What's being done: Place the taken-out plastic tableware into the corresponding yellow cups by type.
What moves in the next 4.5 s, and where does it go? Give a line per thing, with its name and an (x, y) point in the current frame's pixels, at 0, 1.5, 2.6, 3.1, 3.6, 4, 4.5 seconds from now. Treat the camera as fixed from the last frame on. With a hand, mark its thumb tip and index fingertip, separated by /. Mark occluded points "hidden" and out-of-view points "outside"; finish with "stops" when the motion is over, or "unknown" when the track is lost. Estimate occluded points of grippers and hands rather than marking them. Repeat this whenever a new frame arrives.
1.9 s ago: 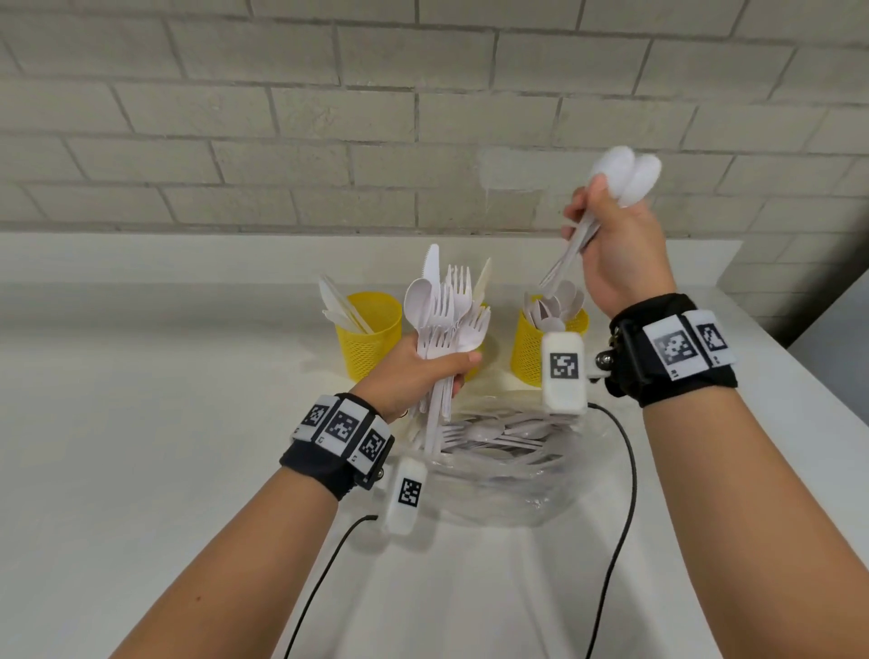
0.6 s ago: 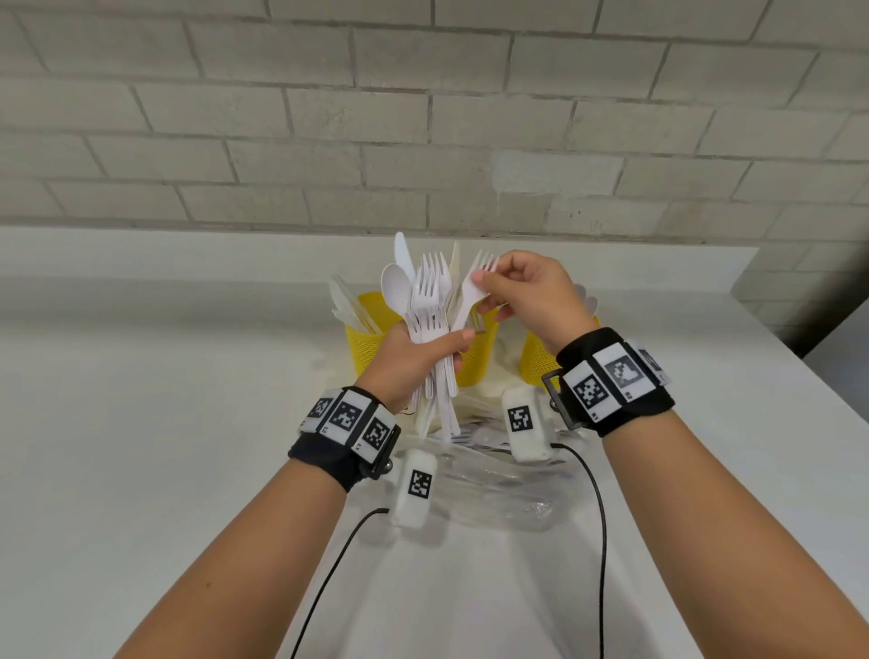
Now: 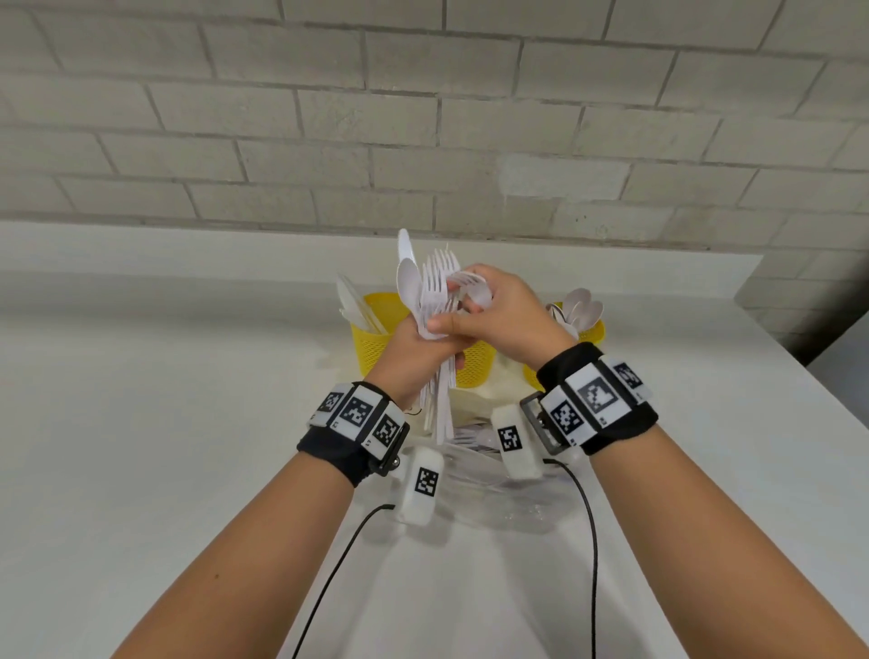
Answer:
bunch of mixed white plastic cutlery: (432, 319) (393, 304) (410, 304) (406, 304) (374, 282) (298, 267) (348, 288)
bunch of white plastic forks: (455, 292) (546, 190) hidden hidden hidden hidden hidden
white and cream plastic knives: hidden hidden (431, 289) (435, 306) (433, 287) (409, 245) hidden
white plastic knife: hidden hidden hidden hidden hidden (277, 240) (347, 251)
white plastic spoon: hidden hidden hidden hidden hidden (265, 274) (317, 282)
left hand: (470, 334)/(470, 321) (434, 320)/(427, 310) (449, 313)/(448, 306) (429, 297)/(442, 289) (403, 285)/(423, 285) (326, 280)/(341, 282) (384, 298)/(379, 323)
right hand: (425, 322)/(443, 294) (541, 145)/(531, 150) (455, 245)/(454, 246) (426, 271)/(418, 291) (442, 248)/(430, 261) (410, 214)/(405, 216) (377, 251)/(368, 241)

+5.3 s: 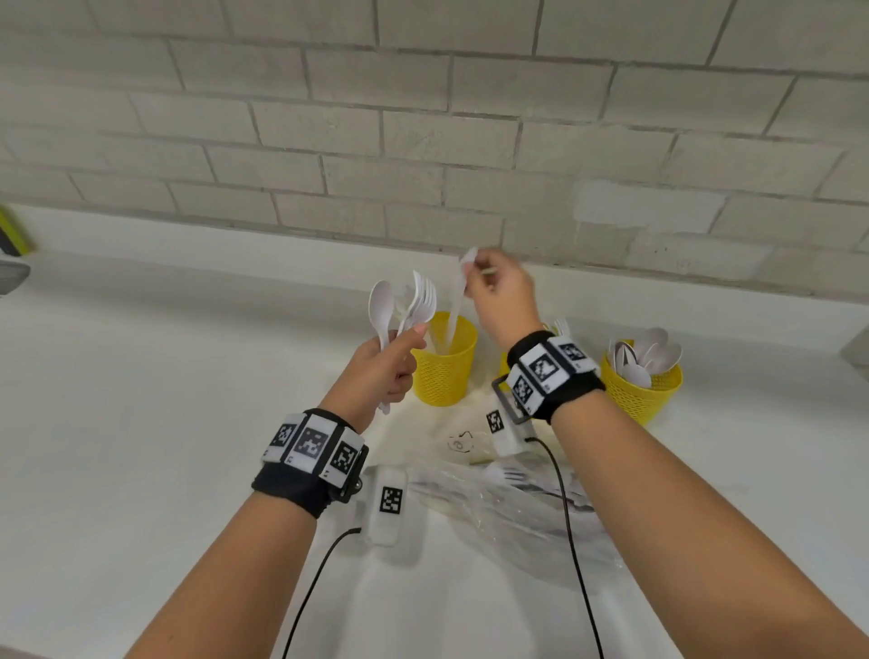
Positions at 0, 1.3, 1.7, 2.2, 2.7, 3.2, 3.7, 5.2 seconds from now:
bunch of mixed white plastic cutlery: (402, 323) (532, 217) (547, 283) hidden hidden hidden hidden hidden
clear plastic bag of cutlery: (509, 503) (509, 503) (509, 503) (509, 503) (509, 503) (568, 507) (544, 503) (550, 513)
white plastic spoon: (382, 312) (659, 348) hidden hidden hidden hidden hidden hidden
left hand: (421, 328)/(421, 348) (525, 228)/(542, 230) (559, 305)/(563, 291) (554, 316)/(551, 318) (617, 462)/(579, 467) (536, 456)/(537, 458) (488, 496)/(490, 469) (535, 570)/(534, 495)
right hand: (466, 266)/(460, 267) (684, 343)/(675, 331) (646, 360)/(646, 355) (647, 367)/(643, 382) (657, 390)/(638, 396) (642, 500)/(640, 507) (637, 507)/(620, 499) (618, 536)/(601, 502)

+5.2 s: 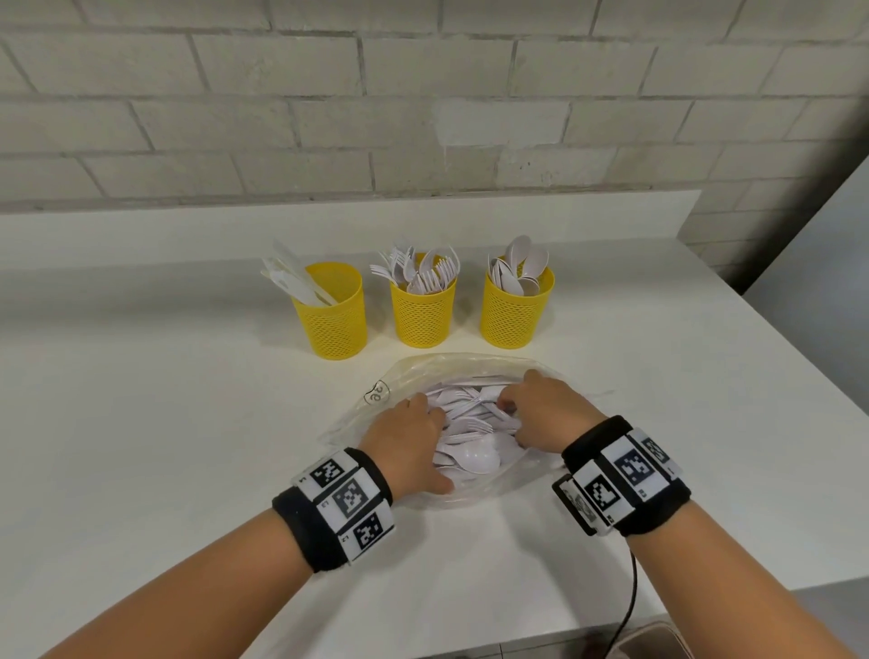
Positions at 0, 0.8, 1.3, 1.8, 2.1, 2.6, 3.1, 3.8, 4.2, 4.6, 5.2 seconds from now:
left hand: (453, 479)/(444, 416) (458, 486)/(448, 416) (452, 489)/(438, 423) (462, 491)/(435, 423) (453, 483)/(434, 424) (450, 483)/(436, 419) (455, 481)/(441, 419) (438, 469)/(442, 417) (461, 453)/(436, 422) (450, 439)/(425, 425) (410, 410)/(422, 424)
right hand: (518, 428)/(502, 405) (478, 448)/(469, 437) (492, 464)/(473, 419) (499, 476)/(498, 440) (505, 467)/(511, 426) (504, 467)/(498, 411) (500, 457)/(496, 409) (509, 455)/(496, 399) (505, 462)/(489, 394) (524, 408)/(494, 375) (414, 441)/(382, 397)

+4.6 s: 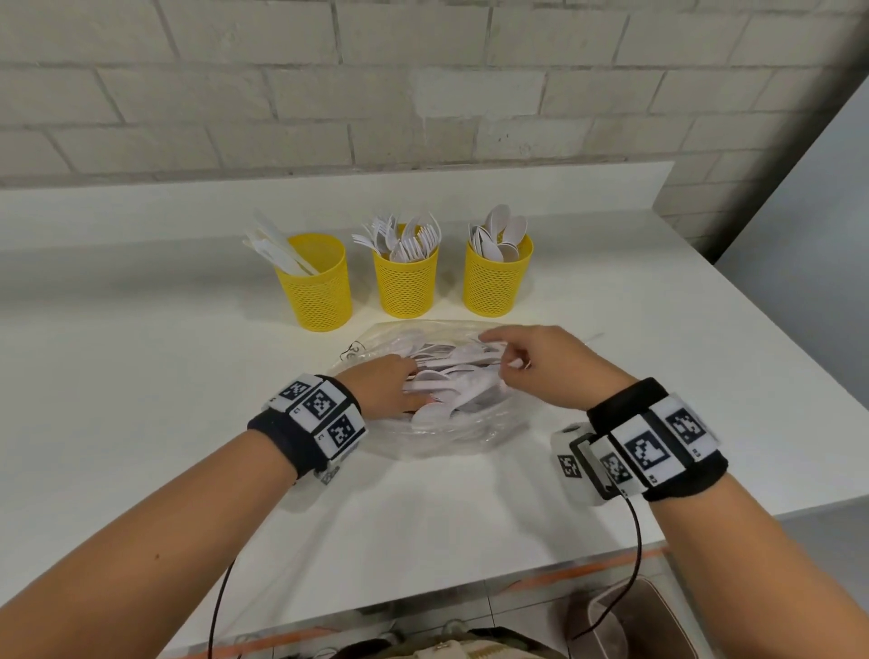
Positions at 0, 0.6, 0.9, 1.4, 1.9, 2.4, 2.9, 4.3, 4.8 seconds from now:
large bunch of mixed white plastic cutlery: hidden hidden hidden hidden (454, 395) (466, 400) (446, 365) (316, 243) (276, 236)
left hand: (435, 400)/(411, 390) (396, 372)/(408, 385) (441, 429)/(430, 380) (432, 441)/(429, 394) (434, 433)/(432, 379) (439, 425)/(443, 372) (434, 396)/(439, 352) (350, 262)/(332, 245) (312, 258)/(314, 241)
right hand: (505, 365)/(476, 335) (400, 398)/(368, 357) (482, 388)/(477, 366) (494, 422)/(481, 378) (482, 405)/(478, 375) (517, 377)/(497, 360) (533, 341)/(490, 314) (441, 185)/(449, 187) (320, 235)/(318, 227)

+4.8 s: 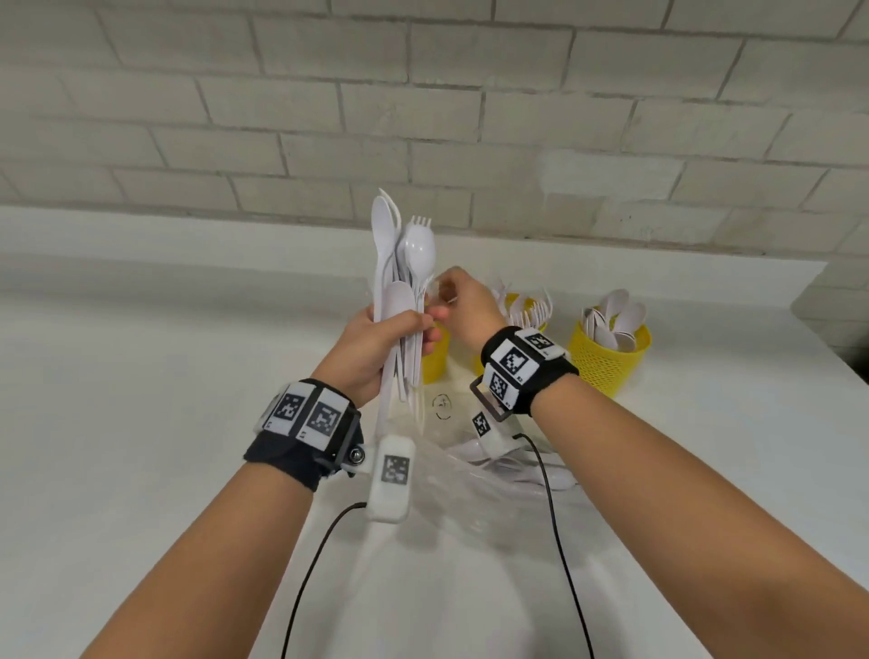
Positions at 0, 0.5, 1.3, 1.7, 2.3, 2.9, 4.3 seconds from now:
large bunch of mixed white plastic cutlery: (402, 299) (437, 302) (489, 322) (478, 312) (485, 305) (499, 303) (493, 302)
bunch of white plastic spoons: hidden hidden (534, 305) (615, 269) (628, 308) hidden hidden
few white plastic forks: hidden hidden hidden hidden hidden (536, 239) (563, 259)
left hand: (430, 323)/(436, 308) (464, 327)/(462, 307) (516, 325)/(519, 313) (507, 317)/(494, 311) (523, 317)/(507, 303) (543, 326)/(520, 306) (521, 311)/(515, 300)
right hand: (436, 297)/(434, 289) (445, 269)/(459, 266) (533, 273)/(522, 271) (632, 231)/(632, 222) (610, 310)/(623, 287) (538, 232)/(542, 233) (574, 238)/(561, 226)

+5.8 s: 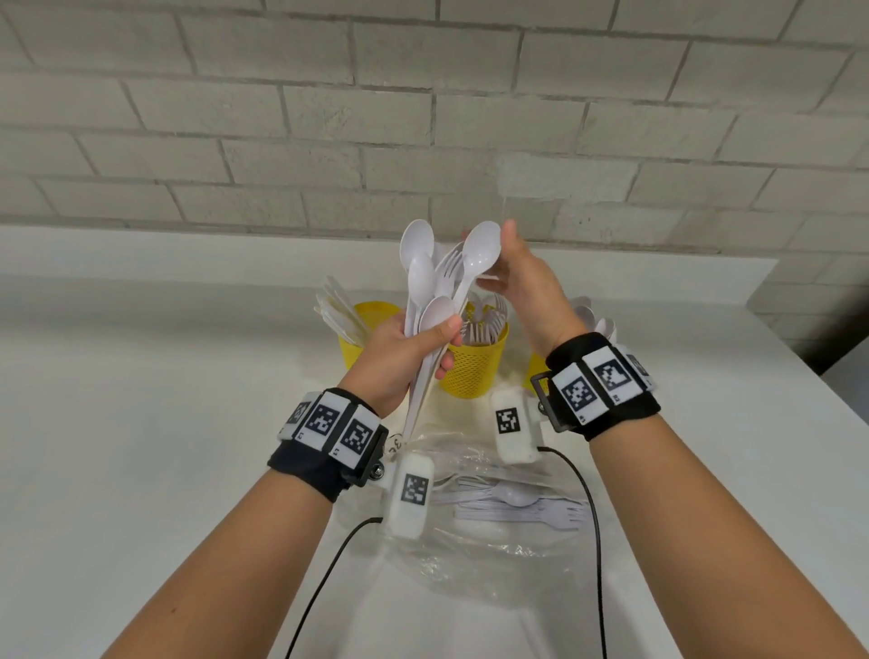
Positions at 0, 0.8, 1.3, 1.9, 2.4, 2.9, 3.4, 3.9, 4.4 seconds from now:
large bunch of mixed white plastic cutlery: (434, 312) (442, 329) (448, 329) (463, 349) (458, 347) (462, 350) (458, 355) (449, 324) (476, 320)
stacked white plastic spoons: (474, 265) (576, 239) (573, 320) hidden hidden hidden hidden hidden hidden
pair of white plastic spoons: hidden hidden (443, 286) (478, 300) (485, 301) (498, 294) (589, 247) (650, 252) (634, 263)
white plastic fork: hidden hidden hidden hidden hidden hidden (530, 292) (512, 426) (512, 426)
left hand: (458, 320)/(457, 327) (466, 334)/(470, 332) (477, 329)/(477, 330) (505, 366)/(500, 355) (494, 355)/(490, 355) (500, 358)/(489, 359) (483, 356)/(486, 354) (467, 321)/(468, 339) (492, 329)/(482, 345)
right hand: (495, 217)/(461, 239) (603, 210)/(604, 193) (583, 312)/(567, 313) (461, 322)/(464, 290) (484, 293)/(482, 278) (482, 297)/(489, 280) (590, 234)/(607, 227) (636, 233)/(657, 219) (621, 243)/(641, 235)

